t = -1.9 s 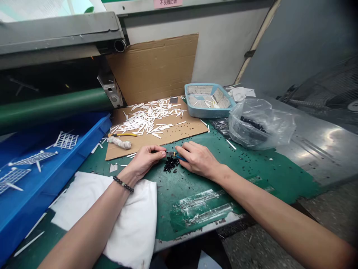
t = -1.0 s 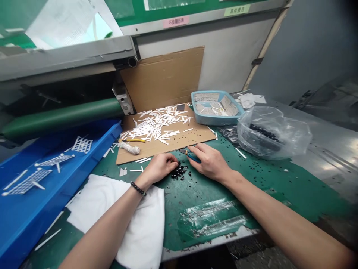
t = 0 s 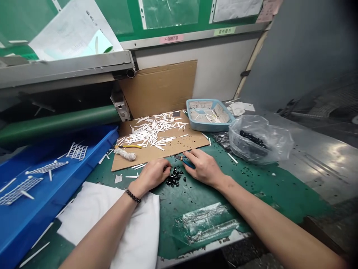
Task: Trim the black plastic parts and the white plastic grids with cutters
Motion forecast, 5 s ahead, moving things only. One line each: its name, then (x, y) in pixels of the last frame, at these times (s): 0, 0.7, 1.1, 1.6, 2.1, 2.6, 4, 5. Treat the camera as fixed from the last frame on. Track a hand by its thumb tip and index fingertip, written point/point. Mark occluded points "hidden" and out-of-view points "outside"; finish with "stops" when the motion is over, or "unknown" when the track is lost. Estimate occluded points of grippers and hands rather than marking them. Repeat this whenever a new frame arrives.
blue-handled cutters: (184, 158) (180, 162) (179, 163) (182, 161) (183, 157) (183, 158) (181, 166) (180, 167)
handful of small black plastic parts: (168, 165) (166, 158) (168, 159) (160, 162) (169, 167) hidden (169, 165) (168, 165)
left hand: (168, 168)/(171, 171) (171, 157)/(166, 162) (171, 160)/(168, 163) (159, 162)/(161, 159) (171, 169)/(176, 168) (174, 164)/(174, 168) (171, 163)/(168, 167) (172, 163)/(166, 168)
right hand: (184, 162)/(183, 156) (180, 165)/(179, 156) (183, 168)/(181, 161) (182, 163)/(180, 156) (184, 161)/(183, 155) (183, 162)/(182, 155) (183, 170)/(183, 166) (184, 169)/(180, 160)

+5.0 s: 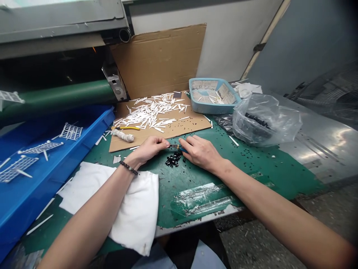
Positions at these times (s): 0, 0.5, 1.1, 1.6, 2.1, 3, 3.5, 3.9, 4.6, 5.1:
blue-handled cutters: (180, 148) (187, 140) (189, 138) (189, 136) (188, 137) (190, 137) (190, 136) (183, 145) (182, 148) (180, 149)
handful of small black plastic parts: (168, 146) (154, 138) hidden hidden hidden hidden hidden (169, 143) (170, 145) (172, 146)
left hand: (172, 143)/(166, 149) (155, 141)/(155, 138) (151, 127)/(153, 132) (133, 132)/(133, 134) (129, 137)/(129, 137) (167, 157)/(169, 158) (173, 150)/(169, 154) (174, 142)/(167, 147) (174, 144)/(166, 150) (177, 145)/(167, 150)
right hand: (184, 151)/(181, 142) (186, 142)/(185, 136) (188, 140)/(187, 134) (189, 139)/(188, 133) (188, 139)/(188, 134) (189, 139)/(188, 135) (189, 139)/(188, 132) (184, 149)/(180, 140) (183, 150)/(180, 141) (183, 152)/(181, 147)

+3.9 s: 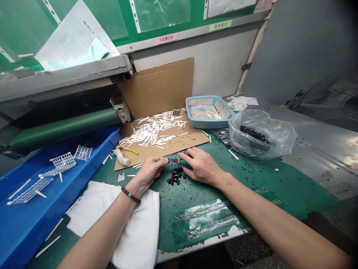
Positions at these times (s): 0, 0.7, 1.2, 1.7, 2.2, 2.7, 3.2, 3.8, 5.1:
blue-handled cutters: (182, 162) (181, 164) (180, 165) (180, 164) (179, 164) (180, 164) (190, 152) (197, 152) (184, 160)
handful of small black plastic parts: (168, 161) (168, 163) (170, 163) (167, 162) (167, 163) (167, 162) (152, 163) hidden (155, 169)
left hand: (171, 160)/(167, 164) (172, 162)/(165, 167) (174, 163)/(167, 167) (170, 162)/(165, 166) (172, 162)/(165, 167) (171, 162)/(164, 167) (152, 163)/(154, 158) (166, 167)/(169, 169) (162, 166)/(163, 164)
right hand: (182, 165)/(179, 157) (182, 167)/(179, 158) (183, 168)/(181, 164) (181, 167)/(178, 158) (182, 168)/(179, 161) (182, 168)/(179, 163) (194, 154)/(189, 147) (201, 153)/(195, 147) (184, 162)/(183, 156)

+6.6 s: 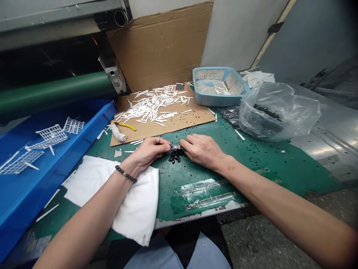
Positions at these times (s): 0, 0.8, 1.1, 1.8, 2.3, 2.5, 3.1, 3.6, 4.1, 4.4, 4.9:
blue-handled cutters: (181, 148) (187, 140) (185, 141) (181, 145) (187, 140) (186, 140) (187, 138) (188, 137) (183, 144) (182, 145) (181, 146)
handful of small black plastic parts: (169, 146) hidden hidden (168, 144) (158, 145) (157, 145) (165, 146) (156, 144) (168, 143) stops
left hand: (173, 149)/(170, 148) (172, 160)/(169, 162) (172, 149)/(169, 153) (174, 142)/(167, 147) (160, 145)/(162, 141) (162, 140)/(164, 142) (171, 148)/(173, 149) (163, 139)/(166, 138) (172, 145)/(172, 142) (173, 146)/(173, 144) (175, 146)/(173, 145)
right hand: (184, 146)/(185, 148) (187, 139)/(187, 138) (186, 142)/(184, 137) (184, 145)/(181, 139) (187, 139)/(186, 138) (187, 139)/(186, 137) (188, 137)/(186, 134) (192, 138)/(188, 133) (185, 144)/(181, 139) (185, 146)/(181, 141) (186, 144)/(185, 147)

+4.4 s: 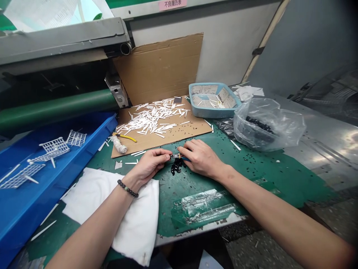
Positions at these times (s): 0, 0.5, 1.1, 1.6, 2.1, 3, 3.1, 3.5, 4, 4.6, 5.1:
blue-handled cutters: (181, 156) (181, 157) (186, 151) (187, 149) (187, 150) (183, 157) (184, 157) (182, 157) (180, 161) (184, 155) (186, 153)
handful of small black plastic parts: (170, 155) (170, 156) (158, 158) hidden hidden (170, 158) (170, 159) (170, 160) (170, 161) (158, 158) (170, 164)
left hand: (173, 158)/(172, 155) (174, 157)/(173, 156) (164, 150)/(164, 155) (176, 172)/(170, 175) (172, 174)/(165, 180) (174, 156)/(168, 162) (174, 156)/(168, 162) (175, 157)/(167, 163) (176, 159)/(167, 165) (161, 155)/(162, 157) (174, 161)/(169, 169)
right hand: (184, 157)/(180, 152) (185, 155)/(185, 158) (188, 151)/(185, 147) (189, 151)/(186, 146) (190, 150)/(186, 146) (185, 157)/(179, 150) (185, 157)/(179, 151) (185, 158)/(179, 152) (184, 158)/(182, 159) (187, 155)/(182, 151) (188, 154)/(183, 150)

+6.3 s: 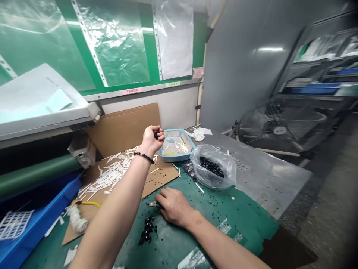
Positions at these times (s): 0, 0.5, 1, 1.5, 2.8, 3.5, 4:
blue-handled cutters: (157, 204) (161, 196) (166, 188) (166, 188) (152, 187) (146, 196) (143, 198)
handful of small black plastic parts: (157, 135) (213, 164) hidden hidden hidden hidden hidden
left hand: (160, 128)/(159, 127) (212, 151)/(215, 145) (181, 167)/(182, 167) (149, 216)/(151, 217) (139, 211)/(145, 209) (126, 201)/(129, 199) (130, 204)/(134, 200)
right hand: (161, 206)/(160, 202) (162, 207)/(155, 203) (168, 192)/(165, 189) (168, 192)/(168, 189) (153, 189)/(150, 185) (148, 196)/(145, 192) (147, 198)/(145, 194)

